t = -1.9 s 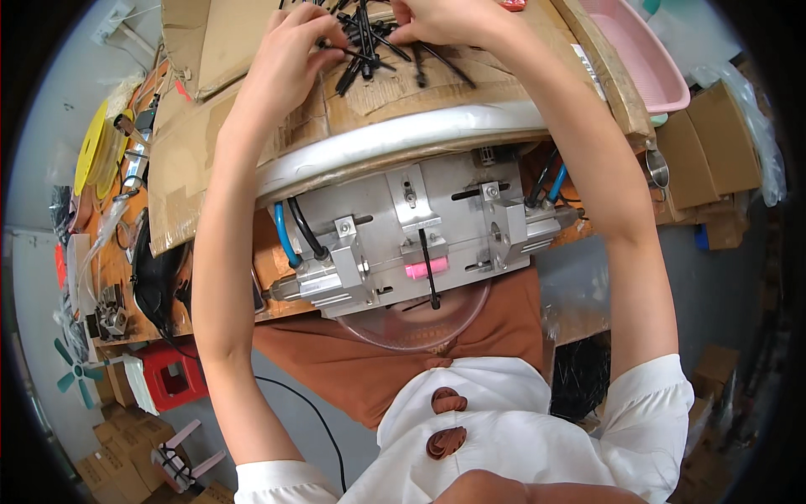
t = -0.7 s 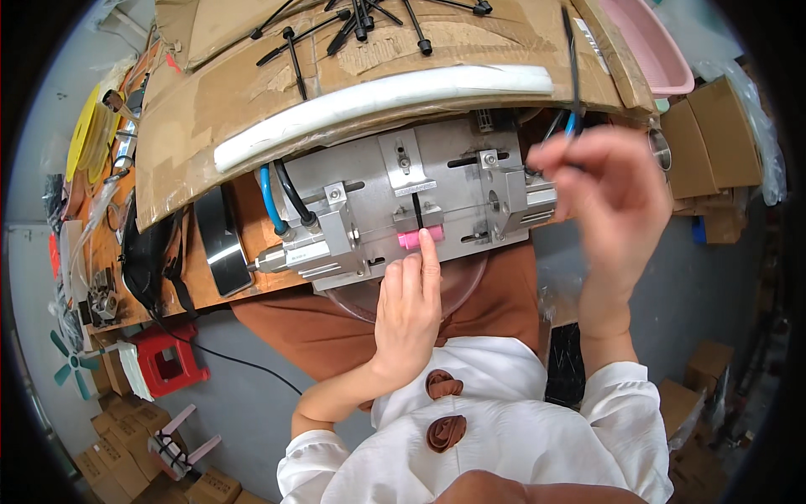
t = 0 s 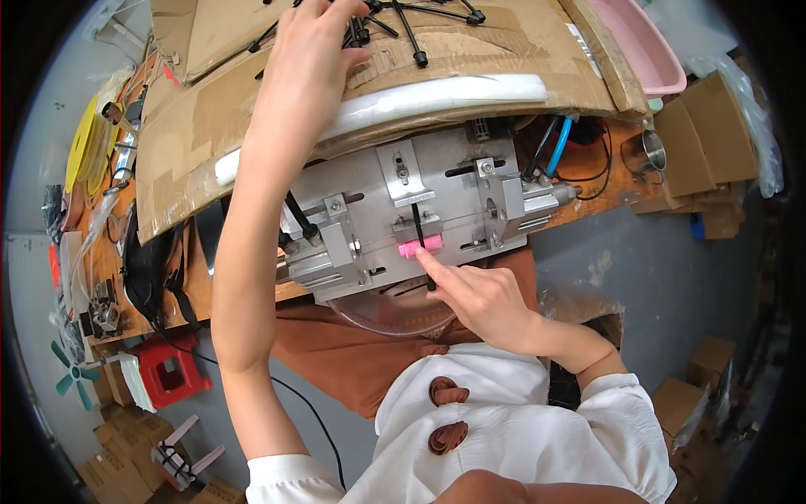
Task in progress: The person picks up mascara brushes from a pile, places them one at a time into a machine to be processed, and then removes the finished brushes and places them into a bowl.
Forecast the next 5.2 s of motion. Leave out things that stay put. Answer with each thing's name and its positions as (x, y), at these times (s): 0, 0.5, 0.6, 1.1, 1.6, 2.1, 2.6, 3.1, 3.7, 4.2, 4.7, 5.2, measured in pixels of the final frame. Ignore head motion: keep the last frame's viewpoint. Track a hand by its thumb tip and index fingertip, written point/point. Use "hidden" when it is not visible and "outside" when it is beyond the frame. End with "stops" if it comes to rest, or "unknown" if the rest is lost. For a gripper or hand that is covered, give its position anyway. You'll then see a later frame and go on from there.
black mascara brush: hidden (305, 63) (309, 78) (417, 228) hidden hidden hidden hidden hidden hidden hidden hidden
black mascara brush: hidden (374, 30) (385, 28) (557, 57) (418, 238) (429, 265) hidden hidden hidden hidden hidden hidden
black mascara brush: (409, 34) (409, 34) (409, 34) (409, 34) (339, 25) (386, 189) (414, 227) hidden hidden hidden hidden hidden
black mascara brush: hidden hidden hidden (430, 12) (430, 12) (446, 14) (554, 47) (421, 237) (428, 245) hidden hidden hidden
black mascara brush: (296, 77) (296, 77) (296, 77) (296, 77) (296, 77) (296, 77) (296, 77) (295, 61) (340, 125) (416, 221) (425, 266) (425, 266)
black mascara brush: hidden (279, 94) (279, 94) (279, 94) (279, 94) (279, 94) (279, 94) (279, 94) (279, 94) (279, 94) (279, 94) (305, 104)
left hand: (354, 55)/(359, 19) (305, 108)/(309, 84) (310, 162)/(317, 132) (418, 298)/(422, 242) (358, 66)/(353, 40) (395, 281)/(390, 212) (413, 296)/(422, 237) (277, 75)/(282, 56) (331, 245)/(339, 159) (424, 286)/(421, 235) (403, 247)/(404, 187) (338, 185)/(329, 160)
right hand: (435, 293)/(420, 247) (409, 39)/(408, 24) (425, 27)/(424, 23) (544, 135)/(539, 107) (428, 296)/(424, 251) (463, 22)/outside (558, 124)/(558, 97) (426, 290)/(423, 247) (506, 5)/outside outside outside (345, 0)/outside

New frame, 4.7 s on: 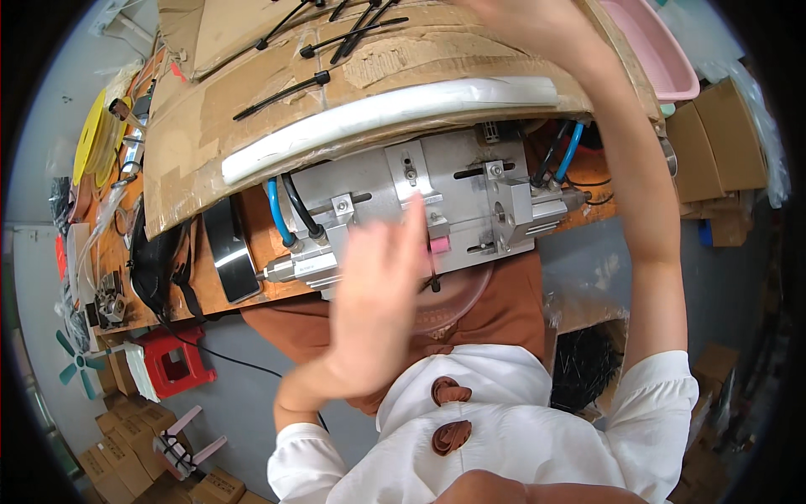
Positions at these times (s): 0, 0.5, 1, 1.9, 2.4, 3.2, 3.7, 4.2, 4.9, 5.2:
black mascara brush: (282, 94) (313, 104) (424, 227) hidden hidden hidden hidden hidden hidden hidden
black mascara brush: hidden hidden (589, 88) (432, 247) hidden hidden hidden hidden hidden hidden
black mascara brush: (282, 24) (282, 24) (282, 24) (316, 119) (426, 225) hidden hidden hidden hidden hidden
black mascara brush: hidden hidden hidden hidden (514, 33) (427, 231) hidden hidden hidden hidden
black mascara brush: hidden hidden hidden hidden hidden (292, 29) (427, 235) (429, 242) hidden hidden
black mascara brush: hidden hidden hidden hidden hidden hidden hidden hidden (398, 227) (424, 223)
left hand: (411, 247)/(413, 188) (346, 184)/(337, 160) (425, 296)/(428, 240) (334, 226)/(332, 147) (424, 300)/(430, 242) (295, 44)/(298, 21) (426, 305)/(430, 251) (362, 179)/(384, 122) (408, 293)/(398, 245) (429, 292)/(432, 240)
right hand: outside outside (570, 171)/(575, 129) (432, 80)/(412, 51) (497, 34)/(481, 25) (449, 281)/(431, 237) outside outside outside (571, 68)/(556, 45)

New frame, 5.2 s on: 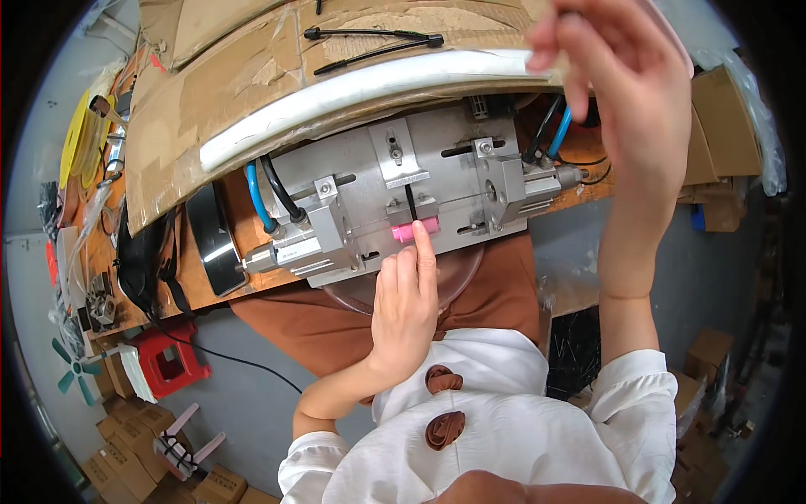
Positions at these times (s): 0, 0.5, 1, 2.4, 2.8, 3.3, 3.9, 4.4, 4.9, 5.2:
black mascara brush: (567, 15) (414, 213) (420, 226) hidden hidden hidden hidden hidden hidden hidden
black mascara brush: (378, 52) (378, 52) (452, 39) hidden hidden hidden hidden hidden hidden hidden
black mascara brush: (365, 33) (365, 33) (365, 33) (389, 38) (410, 210) (412, 210) hidden hidden hidden hidden
black mascara brush: hidden hidden hidden (413, 213) (422, 232) hidden hidden hidden hidden hidden
black mascara brush: hidden hidden hidden hidden hidden hidden hidden (274, 41) (296, 95) (414, 206)
black mascara brush: hidden hidden hidden hidden hidden hidden hidden outside outside (557, 18)
left hand: (418, 277)/(419, 223) (456, 45)/(413, 22) (448, 56)/(422, 42) (310, 50)/(337, 35) (399, 290)/(412, 253) (415, 285)/(419, 226) outside outside (331, 214)/(321, 152) (428, 276)/(421, 227)
right hand: (564, 38)/(547, 15) (428, 279)/(420, 233) outside (435, 276)/(419, 231) (460, 274)/(465, 218) (495, 254)/(506, 196) outside outside outside (617, 55)/(564, 28)

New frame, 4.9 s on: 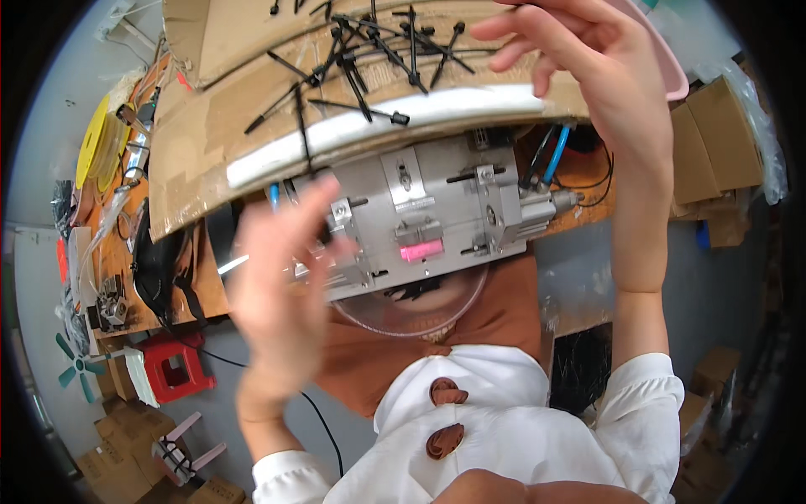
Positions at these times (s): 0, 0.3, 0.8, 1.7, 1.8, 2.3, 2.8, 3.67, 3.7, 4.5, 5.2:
black mascara brush: (304, 132) (414, 231) (418, 250) hidden hidden hidden hidden hidden hidden hidden hidden
black mascara brush: (514, 8) (535, 54) (444, 244) hidden hidden hidden hidden hidden hidden hidden hidden
black mascara brush: hidden hidden hidden (253, 36) (279, 67) (407, 235) (412, 222) hidden hidden hidden hidden
black mascara brush: hidden hidden hidden hidden hidden hidden (484, 225) (423, 256) (423, 256) hidden hidden
black mascara brush: hidden hidden hidden hidden hidden hidden hidden (319, 171) (372, 267) (419, 253) (419, 253)
left hand: (336, 241)/(327, 185) (429, 298)/(421, 251) (416, 312)/(401, 260) (255, 4)/(264, 13) outside (418, 305)/(414, 255) (406, 277)/(410, 221) (342, 247)/(339, 208) (362, 271)/(360, 225) (342, 131)/(359, 88) (334, 59)/(344, 47)
right hand: (513, 11)/(490, 2) (590, 85)/(543, 62) (449, 300)/(446, 249) (372, 20)/(383, 8) (360, 18)/(367, 13) outside (486, 271)/(484, 229) (413, 28)/(412, 5) (406, 29)/(403, 8) (417, 9)/(421, 7) (466, 3)/(470, 1)

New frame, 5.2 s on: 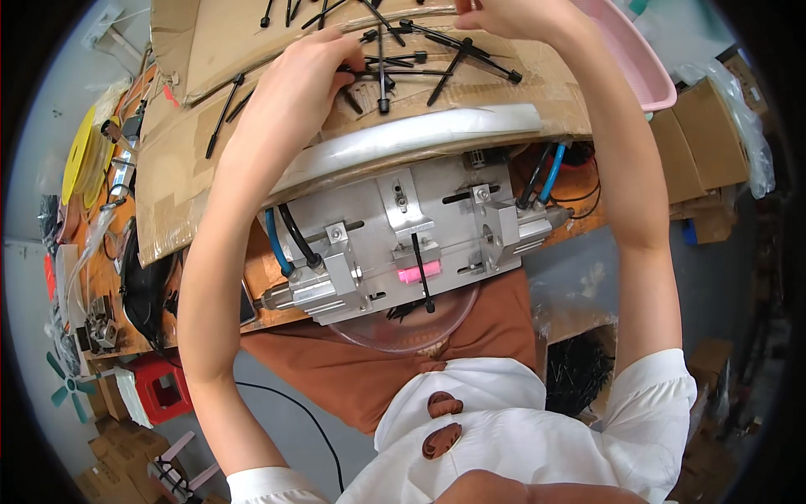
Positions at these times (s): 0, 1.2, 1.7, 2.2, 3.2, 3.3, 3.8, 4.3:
black mascara brush: (384, 72) (417, 247) (426, 268) hidden hidden hidden hidden hidden
black mascara brush: hidden (570, 65) (451, 267) (421, 274) hidden hidden hidden hidden
black mascara brush: hidden (374, 107) (374, 107) (346, 138) (417, 250) (418, 251) hidden hidden
black mascara brush: hidden hidden (576, 96) (576, 96) (509, 249) (509, 253) (419, 265) (424, 273)
black mascara brush: hidden hidden hidden hidden hidden hidden (304, 68) (293, 156)
left hand: (339, 72)/(350, 60) (430, 312)/(424, 267) (343, 186)/(356, 154) (330, 233)/(347, 178) (422, 318)/(422, 265) (423, 317)/(424, 264) (293, 78)/(304, 54) (328, 249)/(312, 188)
right hand: (472, 19)/(475, 17) (588, 46)/(544, 51) (449, 318)/(450, 274) (510, 245)/(500, 209) (491, 304)/(494, 283) (484, 308)/(490, 285) (424, 316)/(419, 270) (391, 49)/(377, 38)

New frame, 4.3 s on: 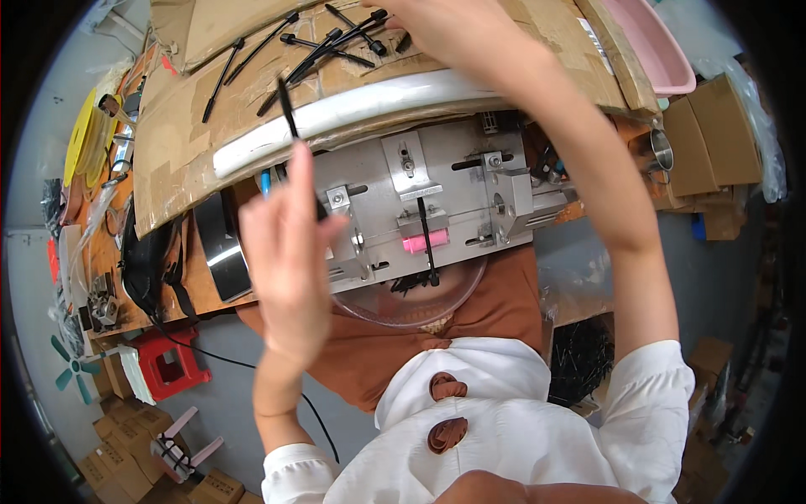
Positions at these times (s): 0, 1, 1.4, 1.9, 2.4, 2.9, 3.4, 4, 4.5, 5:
black mascara brush: (290, 116) (428, 247) hidden hidden hidden hidden hidden hidden hidden hidden
black mascara brush: hidden (452, 236) (422, 225) (431, 238) hidden hidden hidden hidden hidden hidden
black mascara brush: hidden hidden (358, 44) (345, 160) (418, 216) hidden hidden hidden hidden hidden
black mascara brush: hidden hidden hidden hidden (589, 52) (426, 236) (433, 279) hidden hidden hidden
black mascara brush: hidden hidden hidden (309, 42) (309, 42) (309, 42) (309, 42) (338, 81) (389, 222) (420, 217)
black mascara brush: hidden hidden hidden hidden hidden hidden hidden (460, 2) (562, 69) (579, 120)
left hand: (326, 214)/(307, 146) (359, 84)/(362, 47) (354, 45)/(353, 27) (369, 253)/(364, 228) (422, 288)/(427, 236) (419, 310)/(406, 266) (299, 133)/(300, 91) (343, 96)/(333, 81) (398, 283)/(395, 242) (422, 294)/(426, 237)
right hand: (396, 11)/(381, 0) (463, 285)/(456, 243) (447, 283)/(429, 241) (471, 7)/outside (587, 101)/(583, 71) (449, 290)/(435, 243) (435, 169)/(432, 117) (499, 29)/(492, 15) (572, 116)/(552, 84) (549, 195)/(560, 166)

